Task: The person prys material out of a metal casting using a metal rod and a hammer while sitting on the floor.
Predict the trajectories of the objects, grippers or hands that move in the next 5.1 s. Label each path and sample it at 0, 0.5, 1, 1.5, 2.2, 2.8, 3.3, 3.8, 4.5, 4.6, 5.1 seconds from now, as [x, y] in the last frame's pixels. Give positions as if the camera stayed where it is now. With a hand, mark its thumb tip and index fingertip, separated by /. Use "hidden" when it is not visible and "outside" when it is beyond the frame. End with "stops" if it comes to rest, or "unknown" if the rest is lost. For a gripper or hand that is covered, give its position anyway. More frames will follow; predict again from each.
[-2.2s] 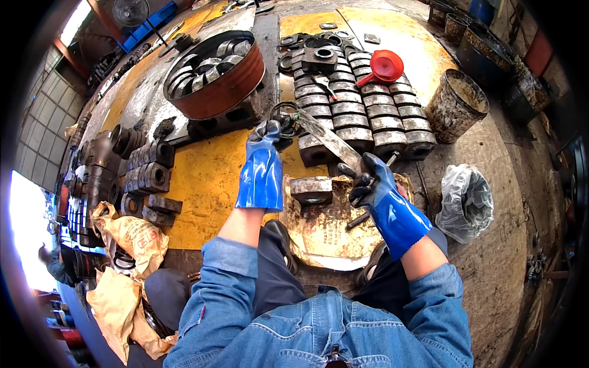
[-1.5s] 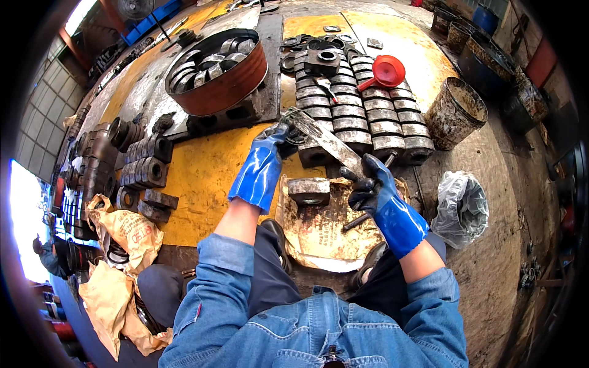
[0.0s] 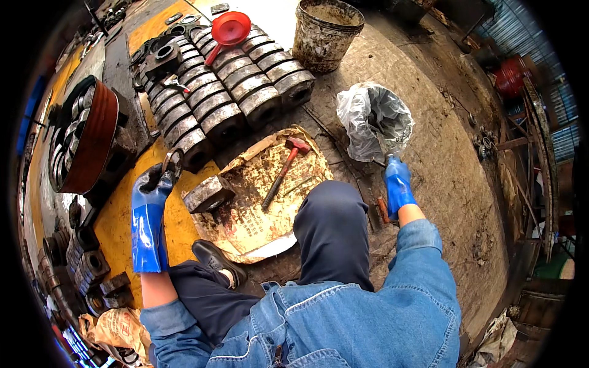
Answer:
flat metal scraper blade with long bolt: [387, 155] [364, 121] [217, 151] [320, 7] [248, 84] [245, 158] [219, 164] [231, 159] [220, 169] [219, 168] [240, 162]
dark greasy ring seal: [173, 166] [172, 157] [160, 160] [180, 167] [136, 174] hidden hidden hidden hidden hidden hidden
square metal casting with round bore: [209, 195] [209, 195] [209, 195] [209, 195] [209, 195] [209, 195] [209, 195] [219, 189] [213, 198] [217, 191] [226, 176]
left hand: [171, 174]/[168, 165] [164, 165]/[159, 160] [162, 159]/[158, 144] [188, 163]/[185, 151] [142, 167]/[145, 163] [150, 201]/[155, 198] [192, 200]/[206, 200] [224, 200]/[230, 197] [211, 185]/[219, 186] [212, 182]/[221, 183] [218, 183]/[222, 185]
right hand: [389, 163]/[390, 158] [376, 132]/[374, 124] [244, 148]/[233, 154] outside [279, 90]/[260, 91] [254, 161]/[257, 159] [231, 165]/[234, 163] [223, 157]/[216, 161] [221, 173]/[226, 176] [224, 166]/[230, 173] [242, 165]/[244, 176]

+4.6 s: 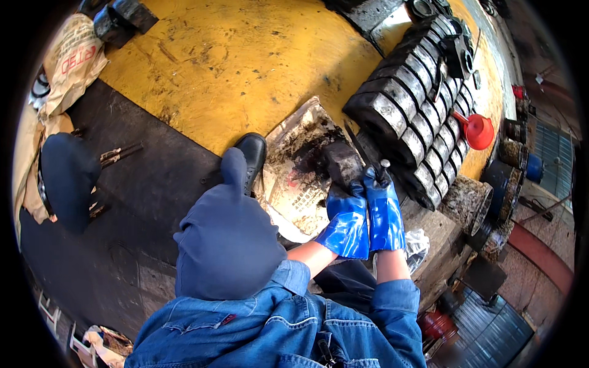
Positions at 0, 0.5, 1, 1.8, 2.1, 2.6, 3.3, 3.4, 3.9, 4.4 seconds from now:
flat metal scraper blade with long bolt: [370, 163] [376, 182] [378, 199] [394, 148] [361, 136] [323, 138] [320, 135] [324, 137] [324, 137] [321, 131]
square metal casting with round bore: [343, 163] [361, 171] [331, 158] stops
thin bent wire rod: hidden hidden hidden [377, 298] [379, 277] [380, 248] [379, 217] [383, 215] [346, 183] [330, 173]
left hand: [364, 169]/[352, 165] [357, 167]/[348, 164] [325, 157]/[313, 149] [404, 137]/[382, 152] [355, 129]/[345, 130] [317, 137]/[311, 130] [316, 141]/[304, 129] [320, 143]/[308, 130] [323, 142]/[310, 133] [320, 136]/[307, 127]
right hand: [376, 173]/[367, 178] [374, 187]/[361, 187] [363, 216]/[360, 208] [419, 213]/[427, 188] [376, 250]/[380, 246] [338, 239]/[343, 237] [394, 237]/[388, 231] [399, 236]/[392, 229] [359, 205]/[354, 203] [341, 193]/[334, 195]

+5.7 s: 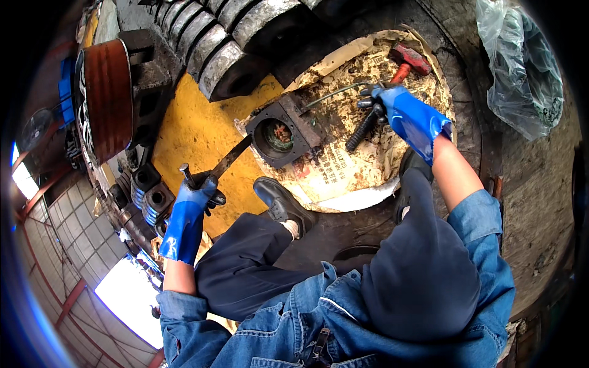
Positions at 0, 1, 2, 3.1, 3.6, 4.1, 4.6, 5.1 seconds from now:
flat metal scraper blade with long bolt: [226, 162] [227, 161] [226, 160] [289, 81] [370, 83] [346, 122] [342, 114] [328, 110]
thin bent wire rod: [336, 92] [311, 106] [337, 90] [434, 102] stops
left hand: [215, 176]/[217, 180] [217, 173]/[219, 176] [213, 172]/[217, 173] [312, 107]/[303, 79] [254, 130]/[246, 132] [263, 150]/[270, 156] [263, 152]/[268, 160] [261, 151]/[264, 158]
right hand: [371, 88]/[365, 94] [333, 113]/[329, 114] [372, 95]/[365, 96] [312, 112]/[312, 80] [391, 93]/[382, 93] [360, 126]/[368, 127] [343, 114]/[350, 114] [340, 121]/[335, 117]

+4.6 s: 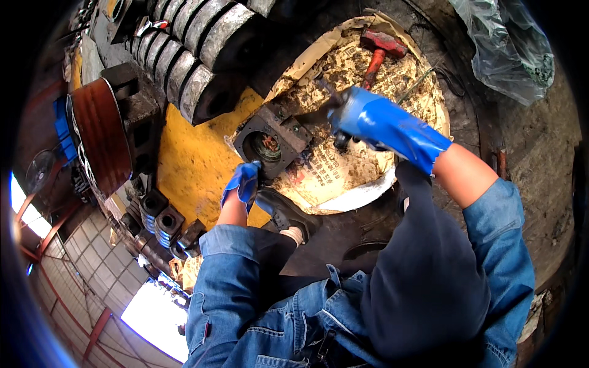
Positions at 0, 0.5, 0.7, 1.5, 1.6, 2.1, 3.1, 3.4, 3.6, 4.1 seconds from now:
flat metal scraper blade with long bolt: [319, 114] [303, 113] [298, 104] [305, 116] [299, 113] [307, 116] [311, 142] [308, 152] [313, 123] [402, 31]
right hand: [319, 113]/[328, 112] [317, 121]/[313, 117] [315, 118]/[316, 117] [323, 130]/[319, 123] [320, 127]/[318, 124] [329, 131]/[321, 126] [343, 151]/[335, 143] [336, 154]/[329, 143] [335, 136]/[321, 127] [441, 54]/[431, 43]

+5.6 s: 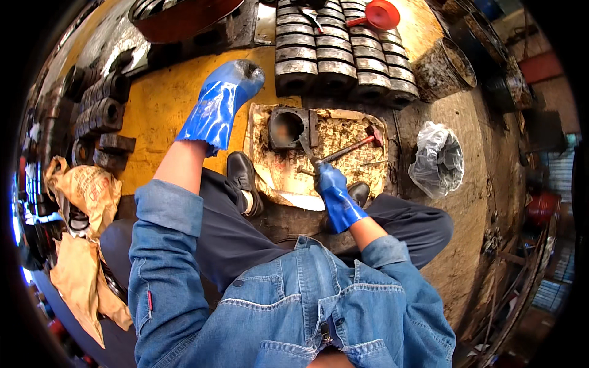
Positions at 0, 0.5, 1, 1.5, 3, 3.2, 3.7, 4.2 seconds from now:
flat metal scraper blade with long bolt: [308, 151] [314, 153] [315, 155] [316, 144] [330, 134] [324, 143] [318, 101] [322, 99]
left hand: [269, 74]/[262, 72] [263, 78]/[258, 74] [270, 77]/[265, 74] [275, 81]/[269, 80] [280, 83]/[276, 80] [276, 83]/[271, 80] [277, 84]/[270, 85] [282, 86]/[276, 85]
right hand: [325, 172]/[324, 165] [315, 177]/[320, 174] [315, 179]/[319, 165] [319, 164]/[322, 156] [337, 149]/[339, 144] [331, 160]/[333, 154] [314, 109]/[318, 109] [315, 110]/[325, 113]

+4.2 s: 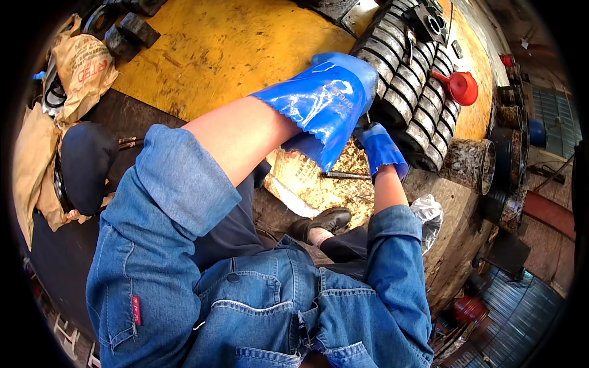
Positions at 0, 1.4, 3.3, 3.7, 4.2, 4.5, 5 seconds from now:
flat metal scraper blade with long bolt: [367, 120] [424, 248] [342, 106] [343, 110] [344, 115] [344, 118] [337, 133]
left hand: [362, 99]/[354, 91] [350, 98]/[345, 85] [347, 87]/[343, 77] [366, 81]/[362, 66] [363, 74]/[357, 57] [360, 75]/[354, 60] [355, 72]/[351, 64]
right hand: [355, 125]/[360, 132] [432, 243]/[428, 241] [333, 117]/[332, 117] [322, 117]/[321, 116] [324, 131]/[324, 127] [344, 131]/[346, 129] [332, 135]/[334, 139]

